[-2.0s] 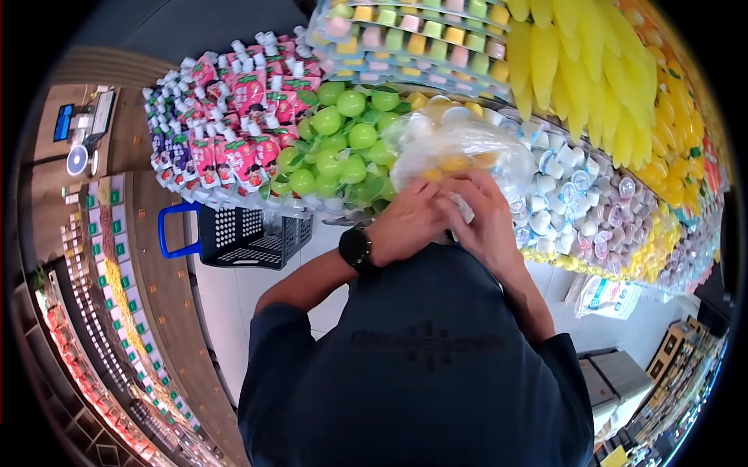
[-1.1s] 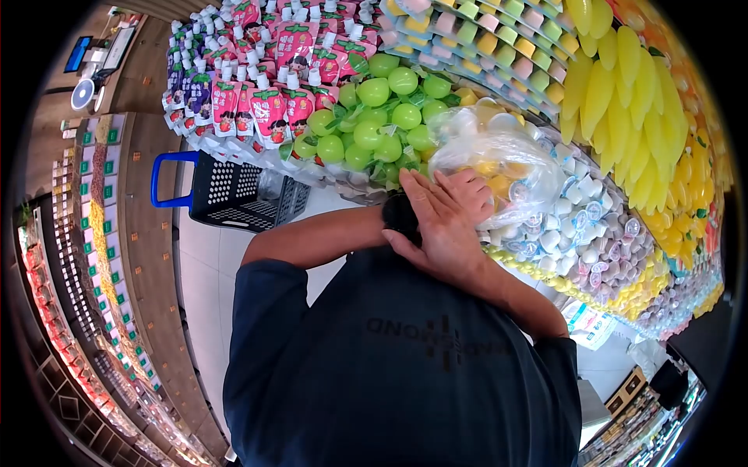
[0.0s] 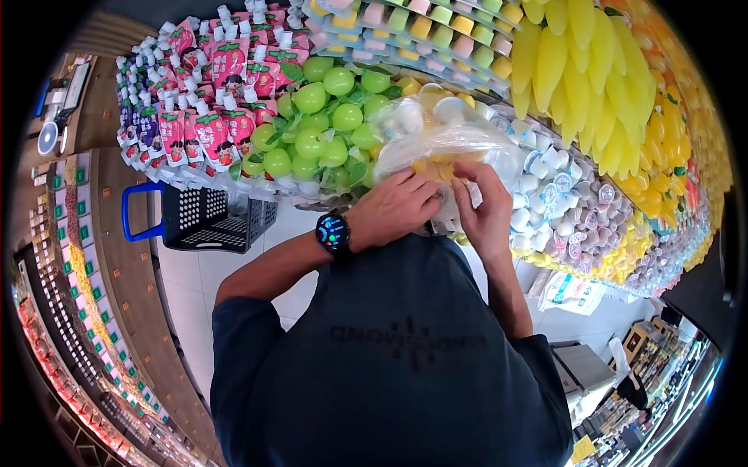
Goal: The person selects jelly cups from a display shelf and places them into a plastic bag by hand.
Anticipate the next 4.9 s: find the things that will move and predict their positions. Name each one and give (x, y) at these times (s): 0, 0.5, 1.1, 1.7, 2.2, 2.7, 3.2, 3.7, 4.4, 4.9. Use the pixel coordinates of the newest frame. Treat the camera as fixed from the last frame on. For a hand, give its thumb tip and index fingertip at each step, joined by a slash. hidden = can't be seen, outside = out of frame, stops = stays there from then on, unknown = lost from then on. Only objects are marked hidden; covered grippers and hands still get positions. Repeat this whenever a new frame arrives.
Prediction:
clear plastic bag: (449, 158) (447, 157) (451, 155) (460, 155) (467, 153) (467, 171) (464, 170) (462, 169) (459, 167) (456, 166)
white jelly cup with blue lid: hidden (436, 202) (452, 195) (459, 180) (451, 177) (542, 185) (558, 178) stops
left hand: (421, 214)/(428, 203) (413, 221)/(422, 209) (426, 216)/(428, 206) (452, 198)/(448, 172) (442, 180)/(437, 178) (454, 206)/(459, 187) (449, 207)/(452, 192) unknown
right hand: (447, 189)/(454, 164) (440, 211)/(435, 185) (451, 204)/(456, 176) (477, 186)/(469, 173) (454, 199)/(464, 174) (530, 196)/(549, 176) (553, 179)/(568, 173) (557, 186)/(568, 183) (498, 189)/(500, 178) (474, 200)/(479, 193)

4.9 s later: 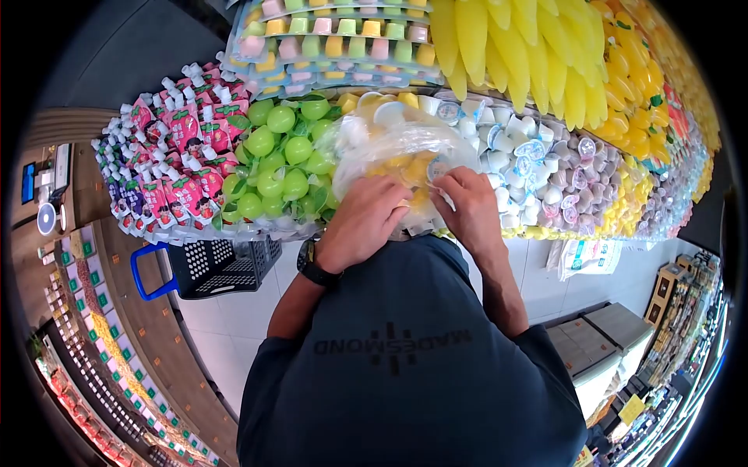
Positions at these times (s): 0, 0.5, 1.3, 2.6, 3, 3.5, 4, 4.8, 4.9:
clear plastic bag: (406, 167) (405, 167) (402, 163) (404, 163) (405, 160) (419, 156) (422, 171) stops
purple jelly cup with pink lid: (438, 172) (439, 171) (400, 172) (380, 164) (382, 172) (405, 189) (556, 161) (579, 180) (579, 179)
left hand: (404, 208)/(405, 199) (405, 207)/(405, 199) (395, 183)/(402, 170) (380, 177)/(378, 157) (391, 187)/(375, 162) (408, 204)/(401, 181) (405, 209)/(405, 191) unknown
right hand: (437, 195)/(439, 186) (445, 190)/(446, 187) (420, 191)/(426, 170) (425, 184)/(426, 177) (418, 191)/(418, 180) (414, 203)/(413, 178) (542, 162)/(561, 153) (562, 178)/(580, 174) (563, 180)/(580, 175)

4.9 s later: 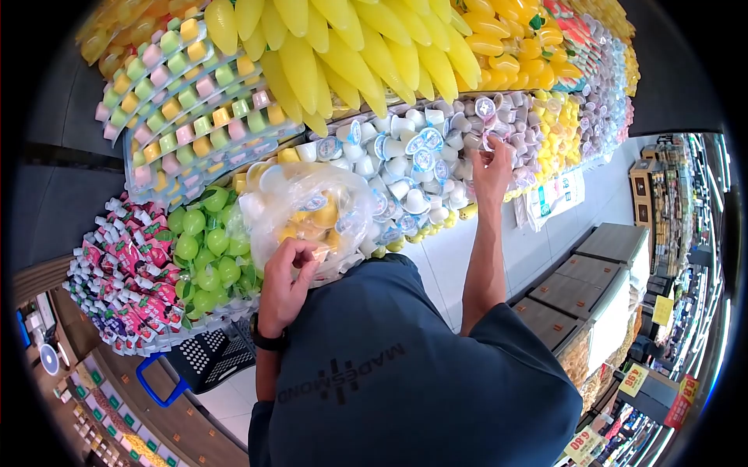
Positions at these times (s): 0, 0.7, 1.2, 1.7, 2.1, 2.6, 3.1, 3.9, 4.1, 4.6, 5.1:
clear plastic bag: (312, 219) (312, 219) (312, 219) (312, 218) (313, 219) (307, 221) (296, 216) (297, 215) (297, 215) (289, 215) (298, 223)
white jelly cup with blue lid: (316, 202) (316, 202) (316, 202) (316, 202) (316, 202) (316, 202) (311, 201) (312, 201) (314, 199) (310, 232) (360, 171)
right hand: (472, 151)/(487, 137) (478, 150)/(481, 144) (478, 168)/(481, 164) (482, 146)/(483, 144) (470, 162)/(473, 158) (408, 169)/(407, 159) (320, 217)/(312, 197) (314, 218)/(313, 193) (314, 213)/(313, 184) (312, 241)/(312, 221) (360, 180)/(371, 172)

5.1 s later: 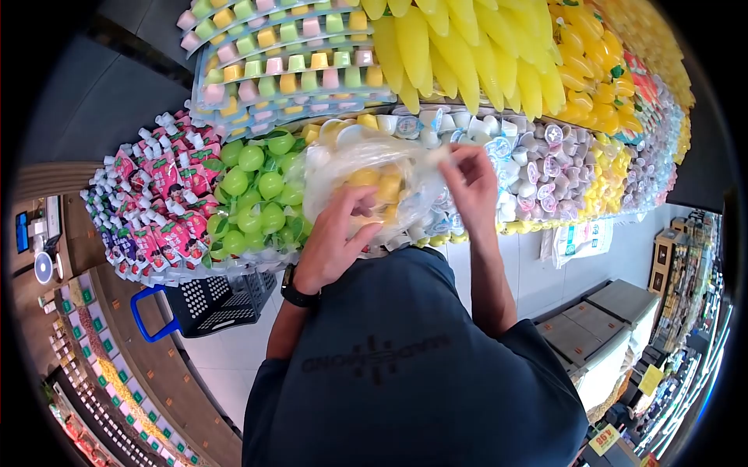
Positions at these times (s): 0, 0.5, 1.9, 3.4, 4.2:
clear plastic bag: (372, 187) (375, 186) (360, 172) (365, 172) (355, 169)
white jelly cup with blue lid: (438, 156) (506, 145) hidden hidden hidden
left hand: (377, 226)/(374, 193) (374, 223)/(374, 201) (344, 189)/(338, 146) (347, 184)/(347, 141) (336, 184)/(339, 162)
right hand: (439, 164)/(451, 160) (501, 135)/(505, 132) (374, 166)/(371, 136) (528, 153)/(534, 145) (349, 163)/(352, 137)

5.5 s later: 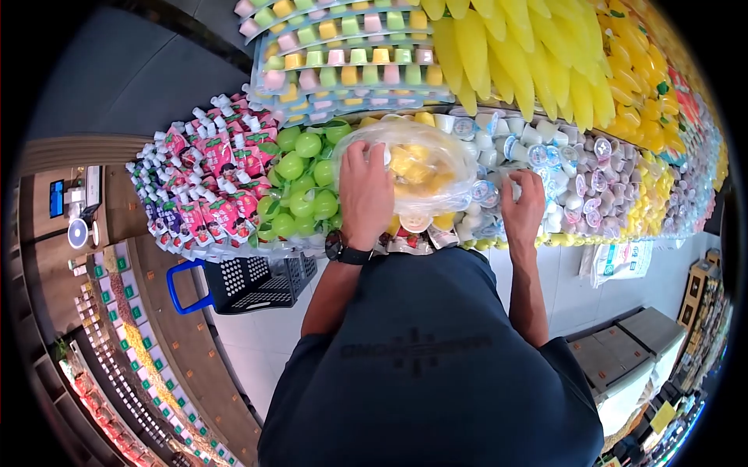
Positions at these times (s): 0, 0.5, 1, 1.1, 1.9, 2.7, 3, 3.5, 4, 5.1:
white jelly cup with blue lid: (513, 187) (500, 194) (474, 207) (474, 207) hidden hidden hidden hidden hidden hidden
white jelly cup with blue lid: (383, 155) (382, 154) (377, 150) (376, 152) (406, 208) (507, 173) hidden hidden hidden hidden
white jelly cup with blue lid: hidden hidden (386, 176) (385, 178) (396, 177) (396, 181) (392, 179) (381, 187) (391, 177) (495, 182)
left hand: (389, 173)/(380, 145) (389, 163)/(378, 146) (379, 157)/(368, 144) (376, 156)/(364, 143) (397, 207)/(394, 193) (389, 199)/(390, 182) (377, 197)/(378, 183) (375, 200)/(378, 183) (375, 203)/(379, 182) (371, 210)/(371, 205)
right hand: (508, 181)/(513, 177) (491, 186)/(495, 178) (462, 198)/(466, 189) (461, 198)/(464, 190) (422, 227)/(422, 190) (498, 172)/(511, 156) (502, 171)/(519, 153) (404, 189)/(392, 177) (409, 188)/(401, 180) (490, 179)/(493, 172)

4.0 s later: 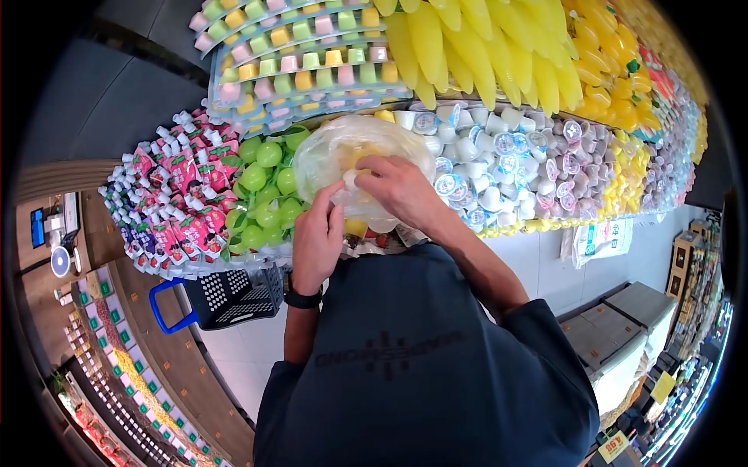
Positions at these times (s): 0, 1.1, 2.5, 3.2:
clear plastic bag: (365, 167) (354, 163) (361, 178) (412, 184)
white jelly cup with blue lid: (352, 180) (461, 174) hidden hidden
purple jelly cup with pink lid: hidden (342, 173) hidden (445, 204)
left hand: (338, 208)/(341, 186) (333, 215)/(333, 211) (349, 236)/(348, 227) (354, 233)/(353, 228)
right hand: (372, 189)/(362, 182) (455, 172)/(457, 165) (343, 196)/(338, 178) (453, 212)/(458, 194)

